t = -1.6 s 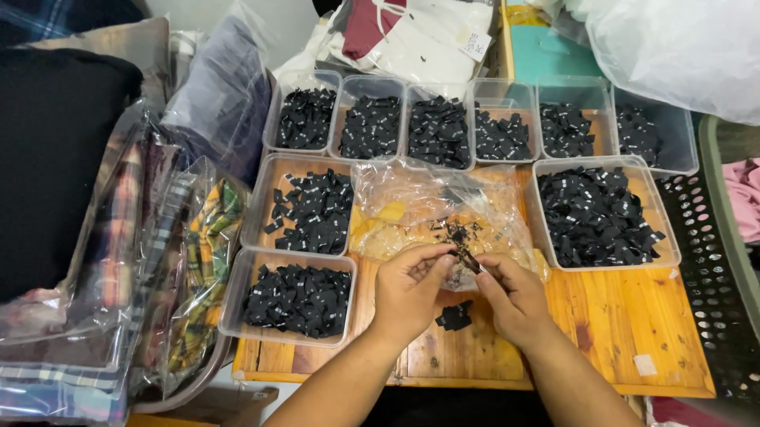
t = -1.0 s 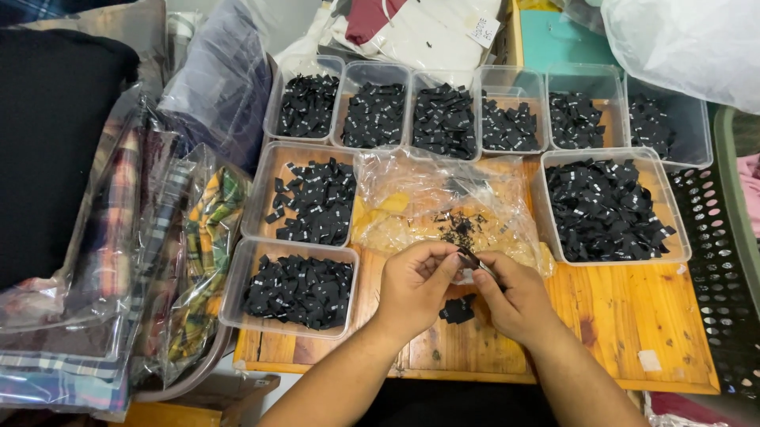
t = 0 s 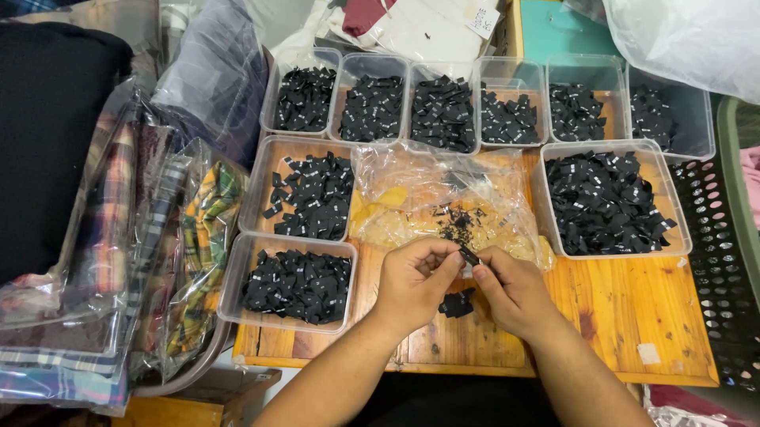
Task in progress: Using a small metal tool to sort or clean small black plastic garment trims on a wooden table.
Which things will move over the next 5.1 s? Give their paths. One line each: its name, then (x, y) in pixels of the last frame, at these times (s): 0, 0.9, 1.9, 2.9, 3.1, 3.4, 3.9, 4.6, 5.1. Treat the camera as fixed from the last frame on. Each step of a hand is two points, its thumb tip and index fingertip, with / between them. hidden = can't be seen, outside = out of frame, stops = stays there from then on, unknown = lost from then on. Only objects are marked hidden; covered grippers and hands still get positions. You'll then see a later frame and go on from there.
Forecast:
small black metal thread snips: (471, 257) (471, 257) (471, 258) (469, 259) (470, 260) (470, 257) (479, 245) (498, 245) (497, 246)
right hand: (477, 265)/(472, 273) (476, 266)/(471, 274) (475, 266)/(472, 272) (474, 268)/(473, 274) (473, 268)/(472, 274) (474, 264)/(472, 275) (487, 256)/(480, 264) (508, 252)/(490, 265) (508, 255)/(487, 268)

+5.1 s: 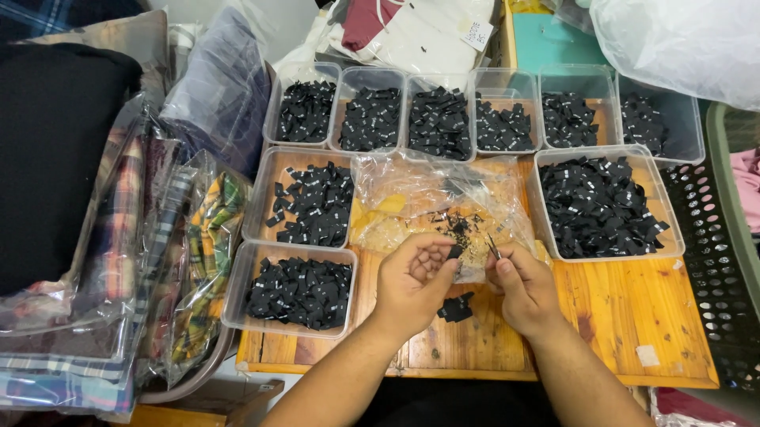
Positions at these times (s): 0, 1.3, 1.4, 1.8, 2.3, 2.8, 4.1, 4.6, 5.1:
small black metal thread snips: (494, 250) (470, 258) (468, 259) (467, 263) (466, 264) (465, 264) (471, 252) (466, 258) (464, 259)
left hand: (455, 260)/(453, 241) (453, 258)/(458, 252) (454, 258)/(459, 252) (456, 256)/(459, 251) (453, 257)/(459, 254) (453, 258)/(459, 256) (449, 254)/(453, 249) stops
right hand: (504, 259)/(485, 271) (481, 264)/(464, 271) (476, 267)/(464, 274) (473, 269)/(462, 275) (473, 273)/(467, 280) (472, 274)/(467, 279) (483, 263)/(474, 275) (475, 268)/(468, 274) (470, 270)/(464, 275)

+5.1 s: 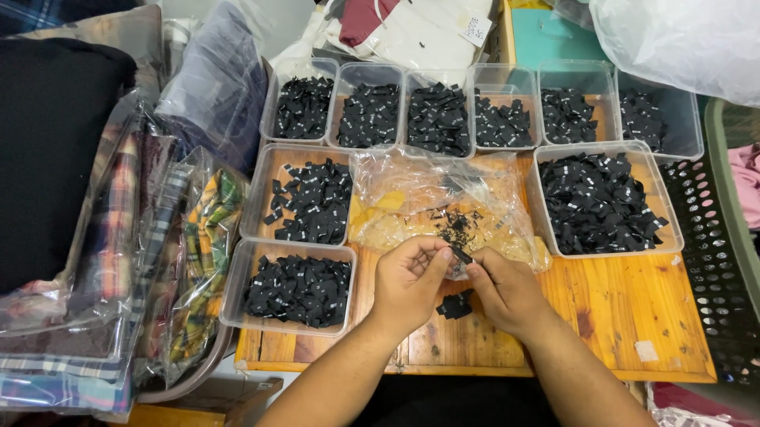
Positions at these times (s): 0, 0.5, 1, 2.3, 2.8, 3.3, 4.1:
small black metal thread snips: (463, 256) (465, 256) (465, 256) (494, 245) (486, 239) (493, 144) (520, 145)
small black garment label: (450, 247) (452, 246) (452, 246) (456, 245) (455, 243) (467, 159) hidden
left hand: (446, 251)/(450, 248) (446, 250)/(450, 248) (447, 251)/(452, 248) (454, 265)/(460, 240) (450, 259)/(458, 235) (474, 296)/(465, 301) (468, 307)/(465, 299)
right hand: (469, 267)/(463, 272) (473, 264)/(467, 272) (473, 266)/(467, 274) (473, 247)/(470, 238) (465, 238)/(464, 239) (480, 146)/(485, 162) (503, 144)/(503, 138)

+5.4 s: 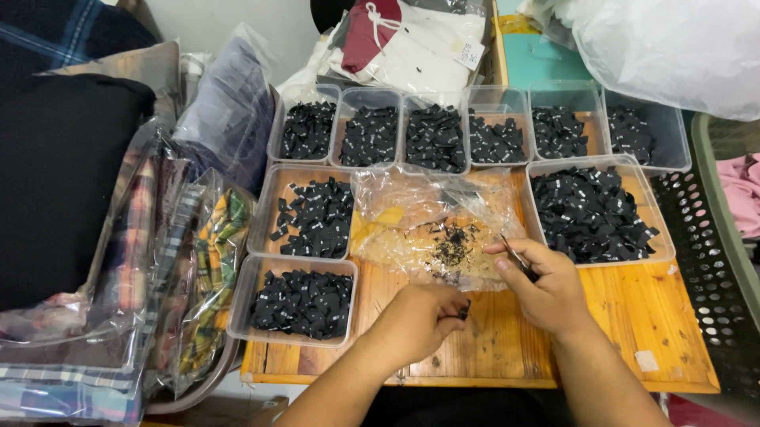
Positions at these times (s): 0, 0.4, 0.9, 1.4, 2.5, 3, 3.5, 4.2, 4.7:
small black metal thread snips: (519, 260) (518, 272) (494, 283) (490, 285) (489, 266) (466, 268) stops
small black garment label: (463, 312) (467, 304) (469, 279) (472, 276) (454, 262) stops
left hand: (463, 322)/(467, 308) (464, 315)/(469, 294) (468, 295)/(470, 271) (466, 273)/(467, 263) (451, 268)/(454, 261) (446, 264)/(450, 260) stops
right hand: (500, 262)/(490, 249) (492, 270)/(484, 259) (477, 292)/(473, 286) (475, 284)/(472, 267) (488, 272)/(472, 274) (479, 276)/(467, 290) (477, 276)/(469, 291) stops

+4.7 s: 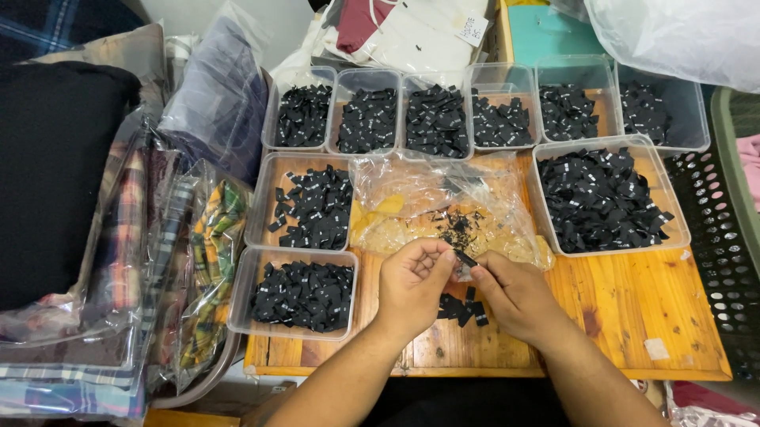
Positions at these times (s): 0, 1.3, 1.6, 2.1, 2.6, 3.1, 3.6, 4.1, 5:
small black metal thread snips: (468, 261) (469, 260) (472, 253) (470, 259) (470, 258) (471, 256) (481, 253) (475, 255) (468, 260)
left hand: (450, 255)/(455, 253) (451, 256)/(455, 253) (452, 255)/(456, 252) (451, 256)/(455, 253) (452, 256)/(456, 253) (446, 250)/(450, 236) (449, 255)/(447, 235) (447, 250)/(446, 241) (445, 252)/(447, 245)
right hand: (478, 266)/(473, 281) (479, 267)/(475, 280) (487, 258)/(477, 277) (482, 262)/(474, 280) (482, 261)/(472, 281) (486, 267)/(477, 266) (495, 261)/(481, 255) (488, 265)/(473, 260) (480, 267)/(470, 266)

